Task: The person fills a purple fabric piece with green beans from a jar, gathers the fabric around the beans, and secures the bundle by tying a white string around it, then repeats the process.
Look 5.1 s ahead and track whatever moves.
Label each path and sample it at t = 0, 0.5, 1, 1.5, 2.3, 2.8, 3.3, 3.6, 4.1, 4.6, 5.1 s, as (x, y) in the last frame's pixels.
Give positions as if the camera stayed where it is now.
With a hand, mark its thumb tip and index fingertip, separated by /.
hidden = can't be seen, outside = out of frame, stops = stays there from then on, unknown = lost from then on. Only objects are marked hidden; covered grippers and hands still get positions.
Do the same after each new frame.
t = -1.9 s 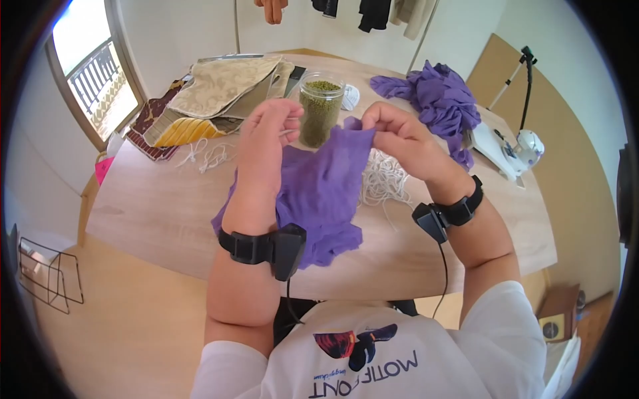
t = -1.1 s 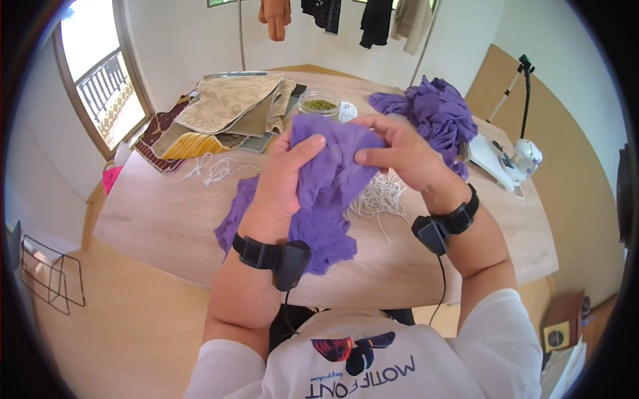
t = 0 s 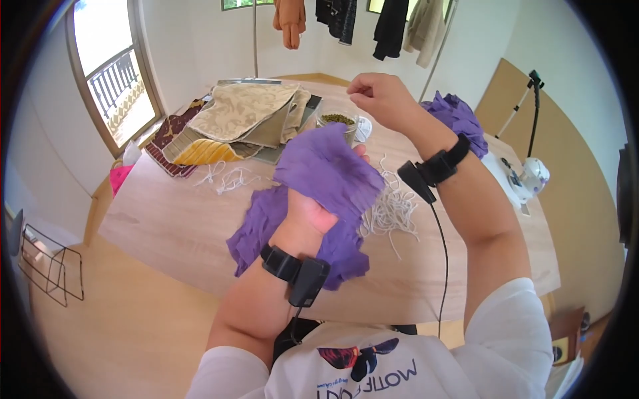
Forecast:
purple fabric piece: (329, 170) (316, 168) (324, 171) (328, 173) (327, 174) (327, 187) (320, 182) (329, 181) (345, 176) (367, 180) (384, 200)
handful of green beans: hidden hidden hidden hidden (334, 97) (321, 160) (320, 177) (331, 184) hidden hidden hidden
left hand: (315, 145)/(340, 132) (309, 152)/(320, 143) (310, 153)/(327, 144) (314, 153)/(335, 147) (317, 153)/(332, 146) (313, 153)/(327, 146) (309, 149)/(324, 143) (328, 156)/(341, 154) (341, 158)/(354, 159) (353, 170)/(376, 166) (389, 227)/(396, 198)
right hand: (350, 101)/(350, 96) (334, 132)/(331, 126) (338, 125)/(333, 123) (336, 125)/(327, 123) (332, 115)/(326, 112) (327, 177)/(318, 175) (359, 184)/(357, 175) (361, 216)/(352, 200) (367, 176)/(362, 165) (381, 169)/(388, 170) (398, 191)/(399, 192)

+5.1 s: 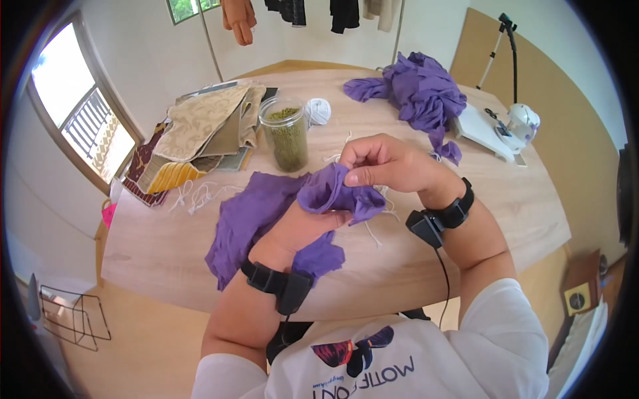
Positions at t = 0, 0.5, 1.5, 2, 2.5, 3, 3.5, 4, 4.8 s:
purple fabric piece: (337, 192) (320, 185) (318, 185) (334, 191) (327, 179) (350, 235) (367, 277) (357, 254) (341, 217)
left hand: (352, 218)/(354, 184) (340, 197)/(338, 179) (342, 192)/(335, 165) (363, 197)/(354, 168) (327, 155)/(352, 167) (351, 254)/(362, 202) (332, 289)/(337, 275) (365, 291)/(365, 283) (338, 222)/(337, 241)
right hand: (347, 180)/(350, 180) (341, 194)/(338, 173) (351, 183)/(341, 163) (332, 225)/(321, 219) (343, 205)/(344, 224) (337, 230)/(341, 244) (352, 288)/(363, 285) (388, 296)/(401, 296) (378, 190)/(381, 188)

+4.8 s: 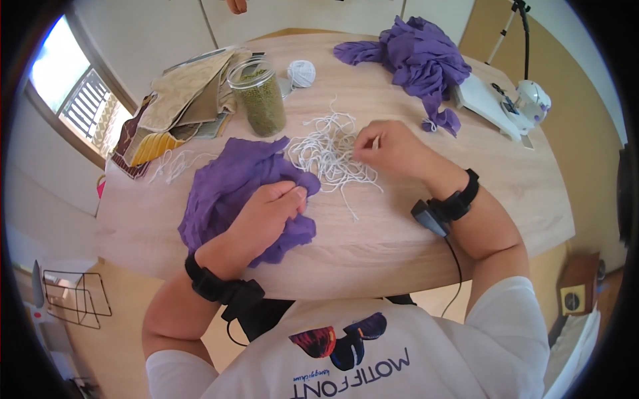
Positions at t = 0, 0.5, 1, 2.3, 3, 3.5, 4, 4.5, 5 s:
purple fabric piece: (308, 186) (348, 168) (331, 154) (364, 212) (350, 178) (332, 196) (329, 196) (326, 184) (328, 192)
piece of white string: hidden (349, 103) (322, 163) (348, 200) (350, 172) (348, 179) (344, 176) (326, 160) (321, 166)
left hand: (304, 191)/(303, 212) (345, 173)/(345, 190) (327, 168)/(335, 182) (353, 218)/(346, 225) (336, 183)/(340, 166) (339, 191)/(336, 190) (334, 184)/(334, 189) (317, 167)/(320, 171) (315, 172)/(318, 180)
right hand: (357, 157)/(361, 155) (351, 96)/(357, 101) (341, 174)/(334, 166) (360, 197)/(345, 187) (371, 168)/(369, 160) (371, 179)/(366, 170) (362, 170)/(353, 159) (355, 181)/(350, 165) (344, 192)/(343, 187)

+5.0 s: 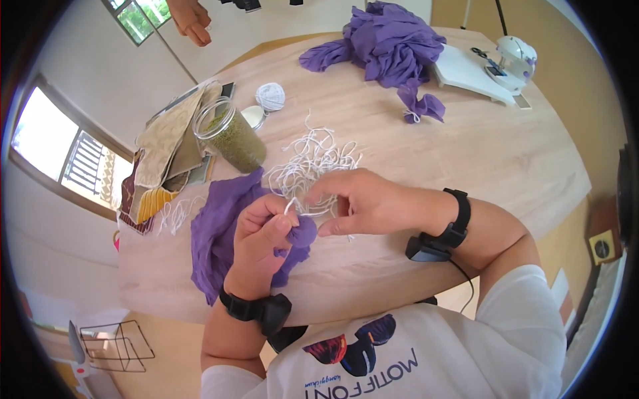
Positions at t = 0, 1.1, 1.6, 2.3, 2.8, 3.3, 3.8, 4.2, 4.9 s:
purple fabric piece: (302, 231) (314, 223) (303, 227) (314, 215) (315, 216) (316, 218) (323, 224) (318, 220) (312, 220)
piece of white string: (293, 204) hidden (311, 219) (307, 203) (307, 206) (308, 209) (317, 214) (310, 208) (303, 216)
left hand: (283, 216)/(291, 221) (319, 222)/(317, 215) (321, 219)/(320, 217) (305, 206)/(311, 203) (302, 209)/(307, 208) (309, 217)/(310, 211) (314, 220)/(315, 212) (308, 213)/(309, 205) (298, 211)/(304, 204)
right hand: (323, 223)/(322, 216) (332, 225)/(338, 221) (327, 217)/(308, 207) (338, 203)/(338, 202) (338, 214)/(342, 211) (332, 218)/(332, 211) (332, 214)/(325, 207) (325, 211)/(326, 204) (326, 213)/(321, 210)

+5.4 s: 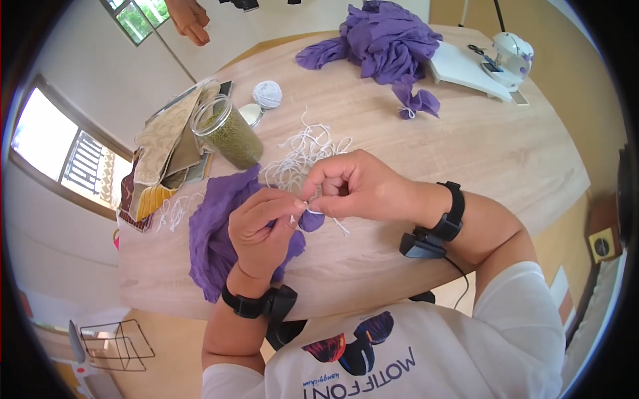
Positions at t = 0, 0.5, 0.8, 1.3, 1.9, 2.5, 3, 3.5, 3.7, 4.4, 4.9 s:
purple fabric piece: (310, 219) (320, 226) (312, 222) (319, 220) (316, 217) (298, 180) (297, 176) (293, 170) (297, 171) (302, 173) (294, 177)
piece of white string: (308, 208) (318, 216) (318, 211) (318, 212) (302, 224) (314, 192) (312, 197) (306, 190) (310, 193) (312, 191) (313, 187)
left hand: (295, 207)/(301, 204) (303, 216)/(312, 212) (303, 214)/(307, 212) (306, 226)/(307, 226) (301, 220)/(308, 216) (290, 200)/(292, 197) (289, 193)/(290, 189) (310, 202)/(302, 185) (314, 205)/(295, 184) (310, 203)/(302, 186) (298, 199)/(300, 201)
right hand: (316, 208)/(310, 204) (327, 218)/(326, 217) (334, 210)/(336, 207) (330, 208)/(340, 201) (329, 205)/(329, 198) (331, 190)/(332, 185) (321, 194)/(321, 194) (316, 192)/(318, 189) (316, 196)/(319, 190) (324, 192)/(327, 186) (323, 183)/(327, 182)

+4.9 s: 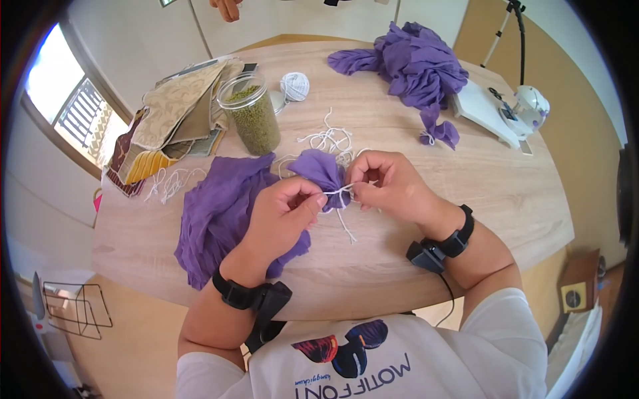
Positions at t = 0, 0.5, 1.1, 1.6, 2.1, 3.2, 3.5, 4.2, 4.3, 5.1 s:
purple fabric piece: (323, 177) (327, 180) (335, 185) (337, 179) (336, 183) stops
piece of white string: (339, 191) (326, 196) (334, 200) (334, 203) (337, 202) (339, 203) (339, 207) (337, 200) stops
left hand: (321, 199)/(321, 201) (310, 187)/(314, 192) (331, 206)/(325, 199) (338, 218)/(329, 193) (341, 217)/(332, 194) (334, 207)/(334, 202) (334, 213)/(333, 206) (332, 209)/(332, 198) (335, 209)/(333, 201) (334, 209)/(330, 204)
right hand: (351, 189)/(355, 189) (346, 198)/(343, 189) (348, 206)/(349, 200) (351, 206)/(349, 199) (351, 205)/(354, 199) stops

